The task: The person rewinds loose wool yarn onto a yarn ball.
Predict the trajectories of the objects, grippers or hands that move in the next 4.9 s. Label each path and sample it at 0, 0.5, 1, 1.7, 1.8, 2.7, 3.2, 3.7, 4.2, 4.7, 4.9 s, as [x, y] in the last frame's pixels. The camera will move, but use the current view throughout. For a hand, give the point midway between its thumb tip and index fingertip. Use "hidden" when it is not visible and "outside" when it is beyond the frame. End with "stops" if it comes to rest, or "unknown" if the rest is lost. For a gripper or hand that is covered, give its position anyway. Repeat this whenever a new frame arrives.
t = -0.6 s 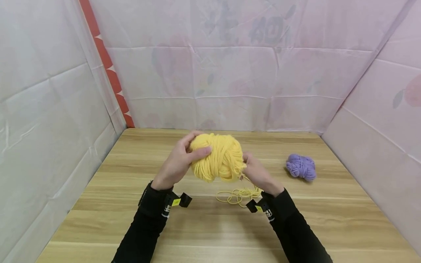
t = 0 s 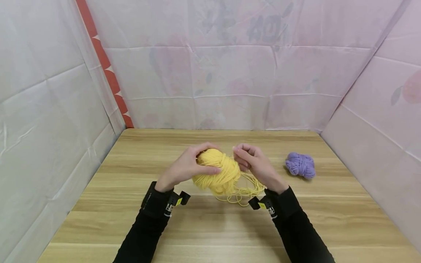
yellow yarn ball: [218, 172] [213, 161] [209, 147] [211, 147] [214, 152] [216, 179] [211, 158] [204, 145] [202, 141] [204, 142] [209, 149]
left hand: [228, 162] [219, 152] [208, 138] [207, 136] [212, 139] [228, 168] [214, 148] [200, 135] [195, 131] [197, 132] [203, 137]
right hand: [243, 156] [238, 157] [225, 167] [225, 171] [229, 171] [239, 160] [237, 162] [230, 173] stops

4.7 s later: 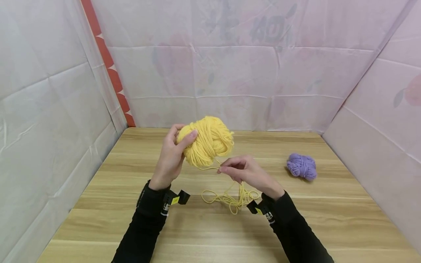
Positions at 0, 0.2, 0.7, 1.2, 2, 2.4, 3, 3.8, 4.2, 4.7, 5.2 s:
yellow yarn ball: [206, 141] [211, 148] [219, 167] [218, 171] [208, 144] [202, 129] [208, 134] [222, 168] [219, 157] [211, 136] [210, 133]
left hand: [199, 131] [205, 136] [220, 153] [224, 162] [210, 141] [197, 130] [205, 130] [226, 163] [222, 155] [209, 136] [207, 131]
right hand: [227, 173] [231, 174] [232, 170] [240, 160] [236, 160] [225, 173] [226, 172] [250, 152] [250, 150] [236, 163] [231, 168]

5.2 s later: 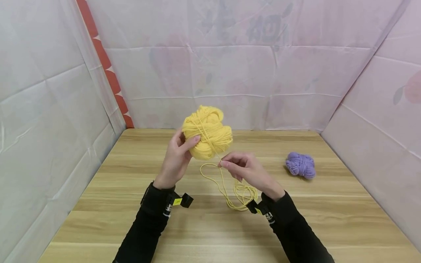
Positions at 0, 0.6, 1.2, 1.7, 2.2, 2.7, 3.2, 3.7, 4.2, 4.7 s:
yellow yarn ball: [207, 133] [222, 152] [224, 171] [221, 166] [217, 153] [214, 142] [212, 137] [211, 135] [222, 153] [221, 173]
left hand: [204, 131] [219, 148] [227, 164] [226, 162] [220, 148] [214, 139] [208, 134] [207, 132] [217, 143] [226, 162]
right hand: [228, 168] [236, 162] [244, 154] [245, 153] [238, 158] [227, 166] [222, 172] [219, 175] [234, 167] [242, 166]

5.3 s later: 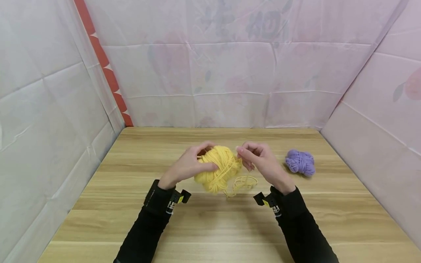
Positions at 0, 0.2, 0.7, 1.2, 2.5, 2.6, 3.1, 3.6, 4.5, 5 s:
yellow yarn ball: [218, 169] [216, 162] [214, 145] [210, 137] [221, 168] [220, 167] [215, 152] [209, 138] [217, 144] [216, 167]
left hand: [226, 160] [223, 153] [215, 139] [207, 133] [227, 158] [226, 157] [216, 145] [205, 133] [210, 137] [222, 156]
right hand: [245, 156] [242, 156] [231, 165] [222, 171] [248, 155] [251, 154] [241, 156] [224, 168] [231, 167] [246, 157]

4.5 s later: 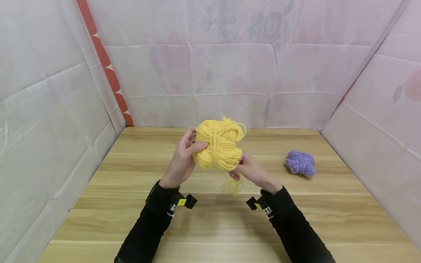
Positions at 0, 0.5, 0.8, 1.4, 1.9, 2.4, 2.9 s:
yellow yarn ball: [218, 145] [217, 168] [216, 166] [213, 144] [209, 136] [214, 140] [176, 122]
left hand: [212, 138] [223, 156] [224, 157] [211, 140] [204, 134] [207, 134] [168, 118]
right hand: [232, 168] [247, 157] [249, 153] [230, 165] [222, 173] [224, 170] [243, 171]

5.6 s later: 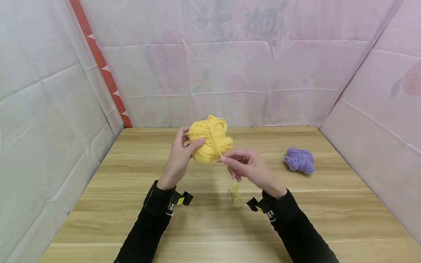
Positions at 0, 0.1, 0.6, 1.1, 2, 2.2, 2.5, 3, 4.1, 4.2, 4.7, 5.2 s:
yellow yarn ball: [210, 140] [209, 139] [216, 142] [221, 165] [208, 149] [207, 142] [204, 135] [213, 137] [214, 163] [214, 159] [207, 140] [198, 130]
left hand: [206, 134] [204, 132] [209, 136] [222, 154] [210, 140] [204, 134] [198, 130] [205, 133] [221, 153] [218, 149] [204, 133] [190, 126]
right hand: [229, 163] [226, 166] [228, 169] [237, 161] [244, 151] [238, 158] [227, 166] [225, 170] [240, 154] [238, 154] [225, 167] [218, 187]

